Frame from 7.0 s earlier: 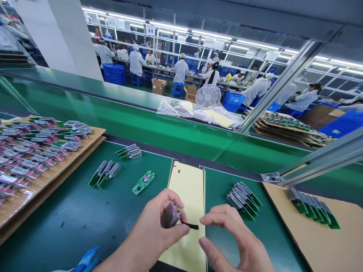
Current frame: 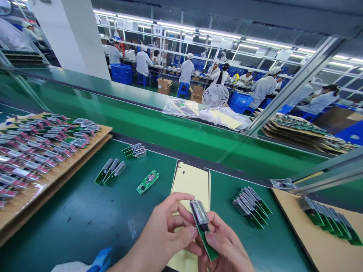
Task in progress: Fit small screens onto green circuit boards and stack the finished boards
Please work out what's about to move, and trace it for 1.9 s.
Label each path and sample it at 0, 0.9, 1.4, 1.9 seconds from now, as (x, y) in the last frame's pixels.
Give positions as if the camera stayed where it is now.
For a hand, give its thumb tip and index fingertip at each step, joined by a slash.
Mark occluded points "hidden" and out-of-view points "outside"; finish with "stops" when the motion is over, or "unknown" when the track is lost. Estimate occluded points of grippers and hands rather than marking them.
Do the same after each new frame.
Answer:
green circuit board with screen: (203, 227) (201, 230) (245, 218) (240, 212)
left hand: (206, 226)/(197, 201) (205, 232)/(198, 206) (189, 211)/(190, 198) (186, 206)/(186, 197)

